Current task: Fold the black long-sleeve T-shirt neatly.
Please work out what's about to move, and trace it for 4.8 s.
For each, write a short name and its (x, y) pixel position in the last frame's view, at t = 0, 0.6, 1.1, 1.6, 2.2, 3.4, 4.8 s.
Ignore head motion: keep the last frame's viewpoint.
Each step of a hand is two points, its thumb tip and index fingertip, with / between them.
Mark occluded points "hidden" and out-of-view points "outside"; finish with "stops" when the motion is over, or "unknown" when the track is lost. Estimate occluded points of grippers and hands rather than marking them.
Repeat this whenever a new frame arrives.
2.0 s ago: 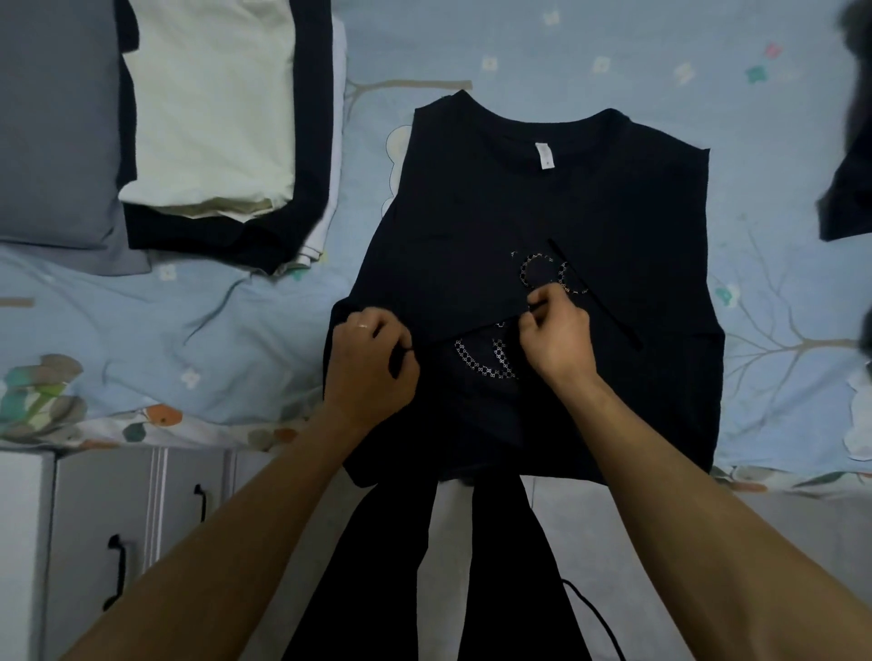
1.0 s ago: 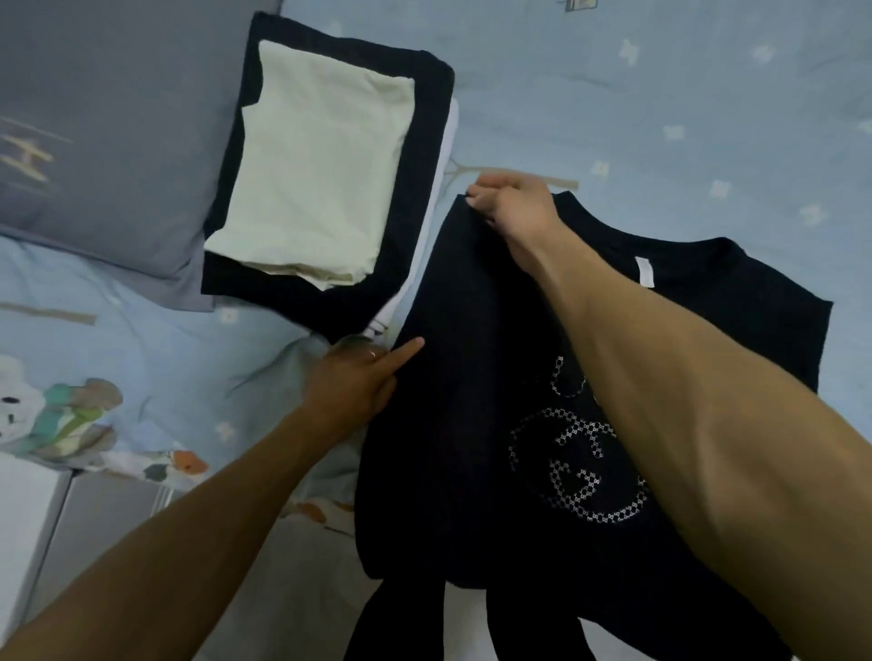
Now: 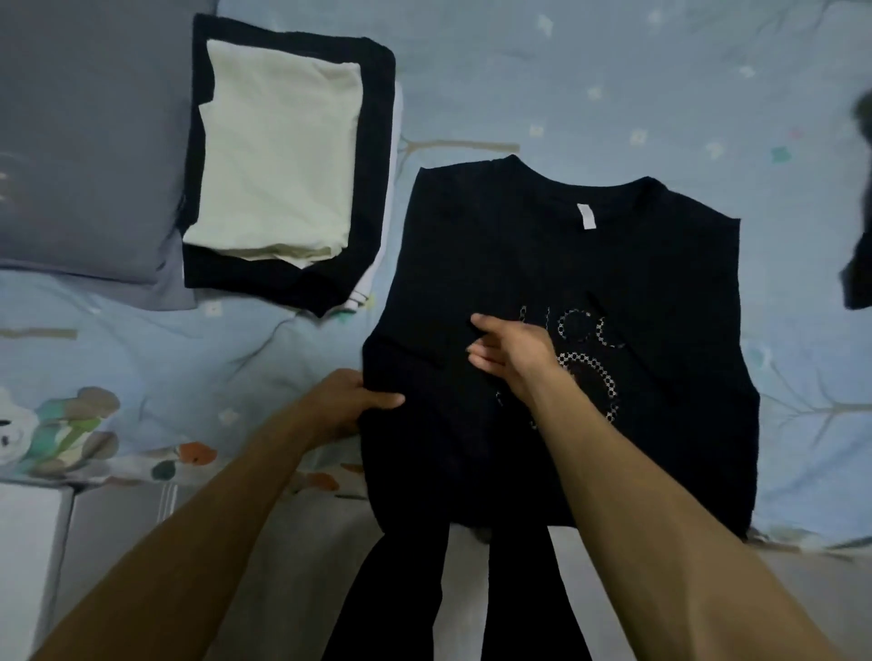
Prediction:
black long-sleeve T-shirt with studded logo: (559, 348) (551, 387) (549, 418) (560, 463) (626, 414) (548, 278) (592, 294)
left hand: (405, 394)/(397, 395) (399, 516)/(398, 494) (357, 572)/(347, 569) (311, 636)/(308, 608) (332, 425)/(335, 434) (443, 188)/(412, 145) (618, 222)/(590, 225)
right hand: (473, 315)/(479, 327) (484, 474)/(478, 485) (464, 588)/(465, 564) (483, 621)/(470, 599) (585, 478)/(595, 468) (548, 197)/(554, 191) (748, 289)/(734, 302)

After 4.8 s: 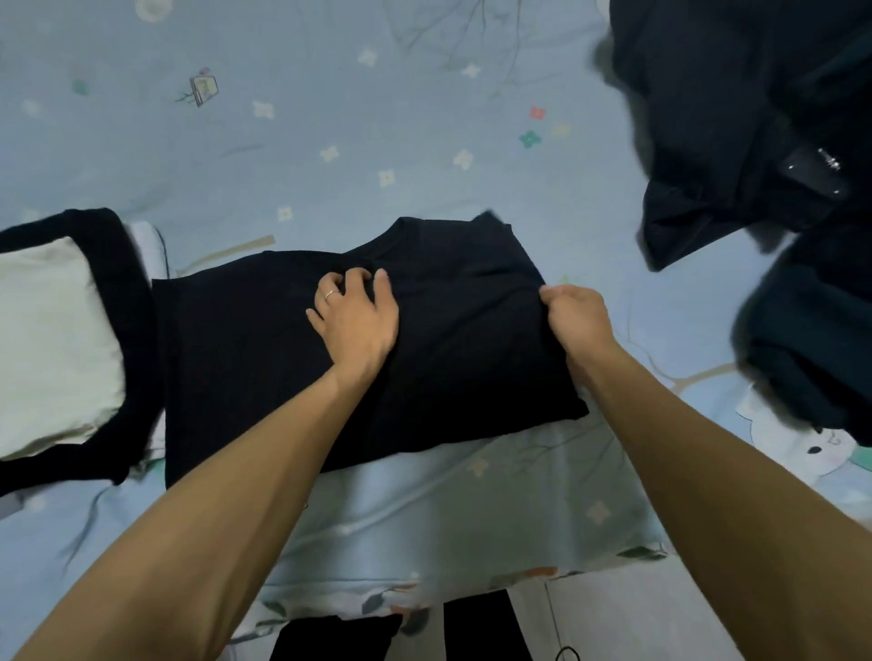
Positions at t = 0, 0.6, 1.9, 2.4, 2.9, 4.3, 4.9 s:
black long-sleeve T-shirt with studded logo: (381, 354) (390, 346) (399, 340) (373, 346) (381, 363) (232, 607) outside
left hand: (379, 274)/(369, 281) (409, 290)/(360, 249) (422, 217)/(409, 211) (492, 333)/(472, 288) (503, 340)/(480, 296) outside/(15, 581) outside
right hand: (537, 289)/(529, 307) (521, 190)/(525, 208) (512, 204)/(526, 224) (550, 376)/(585, 380) (581, 390)/(607, 417) (512, 551)/(481, 540) outside

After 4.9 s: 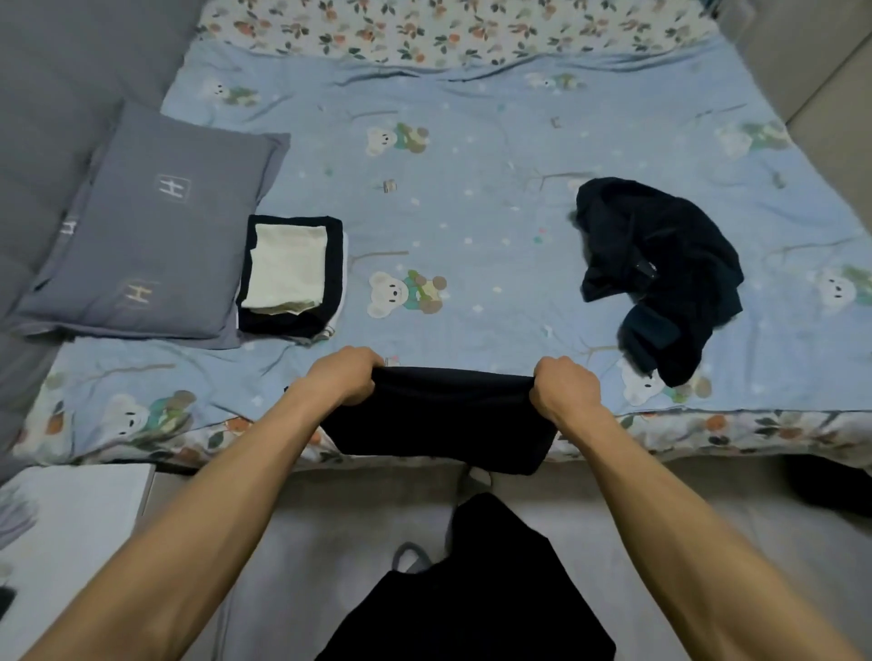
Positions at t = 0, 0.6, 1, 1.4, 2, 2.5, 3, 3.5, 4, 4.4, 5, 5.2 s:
black long-sleeve T-shirt with studded logo: (443, 413) (458, 352) (455, 363) (450, 364) (462, 354) (473, 361) (414, 349) (401, 353) (403, 353) (402, 355) (406, 363) (406, 365)
left hand: (359, 378)/(379, 383) (405, 299)/(404, 289) (418, 328)/(409, 309) (468, 335)/(464, 316) (508, 344)/(519, 321) (532, 330)/(541, 328) (384, 334)/(393, 322) (353, 340)/(360, 334) (353, 376)/(366, 368) (347, 376)/(359, 374) (394, 329)/(375, 310) (380, 321)/(362, 305)
right hand: (548, 381)/(546, 381) (489, 303)/(487, 291) (439, 341)/(442, 321) (496, 329)/(510, 311) (548, 333)/(565, 321) (536, 373)/(540, 377) (399, 366)/(410, 361) (361, 367)/(373, 374) (410, 372)/(415, 367) (417, 371)/(422, 353) (412, 334)/(427, 312) (417, 327)/(432, 307)

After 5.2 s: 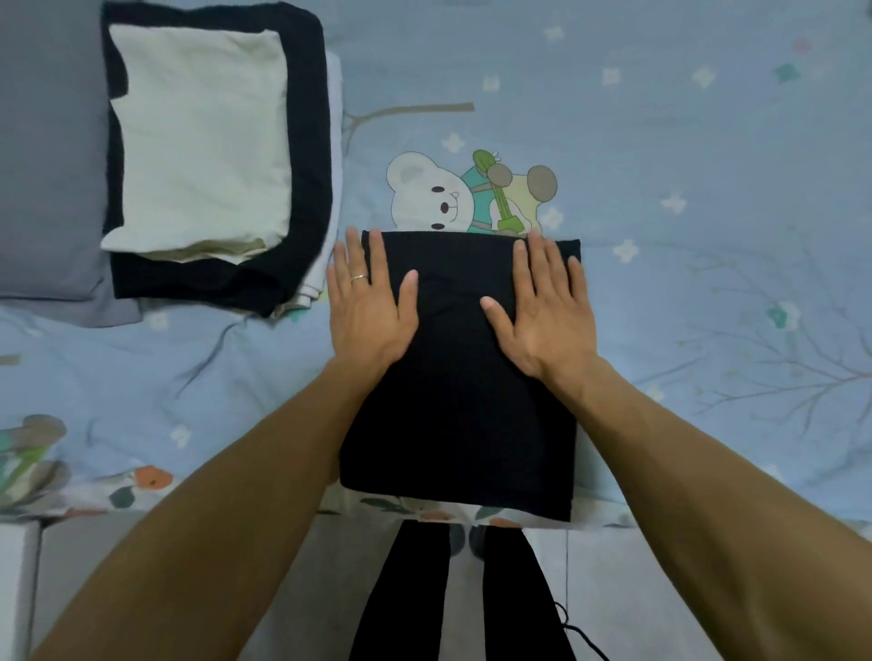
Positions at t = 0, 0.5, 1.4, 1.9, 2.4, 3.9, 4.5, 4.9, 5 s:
black long-sleeve T-shirt with studded logo: (463, 371) (466, 360) (467, 303) (474, 288) (476, 294) (69, 15) (231, 152) (247, 168) (244, 165)
left hand: (413, 276)/(374, 236) (326, 408)/(402, 382) (400, 317)/(405, 315) (385, 261)/(377, 260) (442, 267)/(420, 223) outside (148, 226)/(132, 200) (185, 241)/(168, 90) (180, 233)/(145, 88)
right hand: (491, 295)/(524, 244) (576, 426)/(527, 384) (543, 298)/(539, 305) (575, 271)/(580, 288) (516, 283)/(546, 237) outside (233, 204)/(255, 186) (240, 226)/(242, 128) (250, 218)/(248, 133)

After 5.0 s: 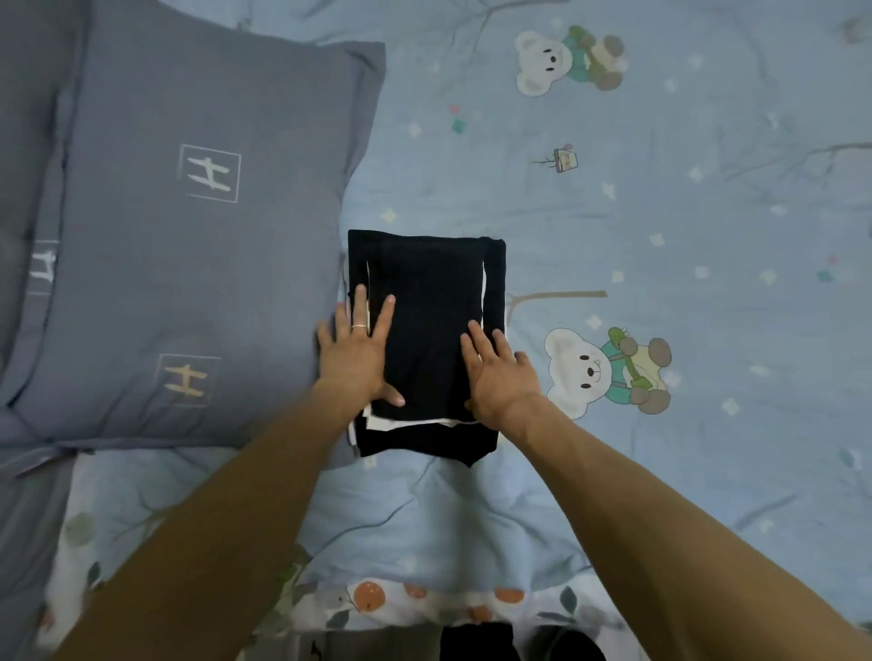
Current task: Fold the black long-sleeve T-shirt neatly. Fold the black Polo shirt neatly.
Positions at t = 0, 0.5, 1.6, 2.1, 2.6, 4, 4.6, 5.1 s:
black long-sleeve T-shirt with studded logo: (426, 330) (409, 323) stops
left hand: (404, 399)/(387, 294) (691, 465)/(727, 453) outside outside outside outside outside outside
right hand: (469, 393)/(466, 328) (744, 498)/(730, 467) outside outside outside outside outside unknown

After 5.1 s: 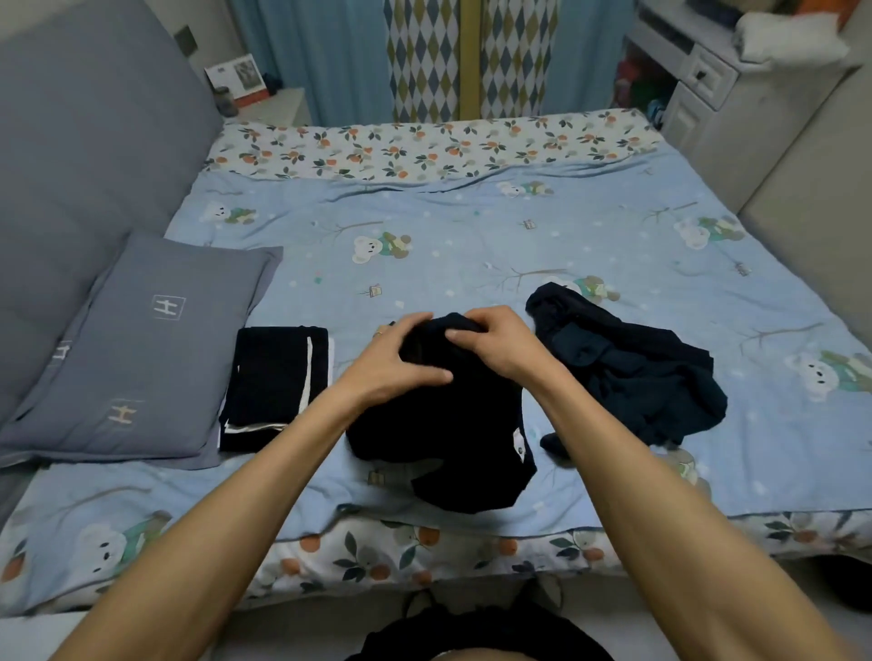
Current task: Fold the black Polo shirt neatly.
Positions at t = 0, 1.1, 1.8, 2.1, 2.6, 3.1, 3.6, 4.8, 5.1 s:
black polo shirt: (450, 416) (435, 396) (432, 384) (455, 397) (440, 382) (445, 395) (445, 383) (469, 485) (529, 640)
left hand: (447, 366)/(429, 320) (414, 330)/(421, 308) (409, 299)/(416, 286) (404, 307)/(421, 299) (378, 329)/(385, 330) (400, 313)/(396, 329) (394, 333)/(420, 332) (354, 403)/(357, 392) (308, 527)/(311, 541)
right hand: (449, 333)/(452, 344) (460, 326)/(484, 346) (462, 321)/(473, 319) (502, 323)/(498, 289) (506, 302)/(498, 313) (536, 348)/(537, 364) (530, 323)/(528, 340) (625, 448)/(596, 416) (754, 529)/(732, 523)

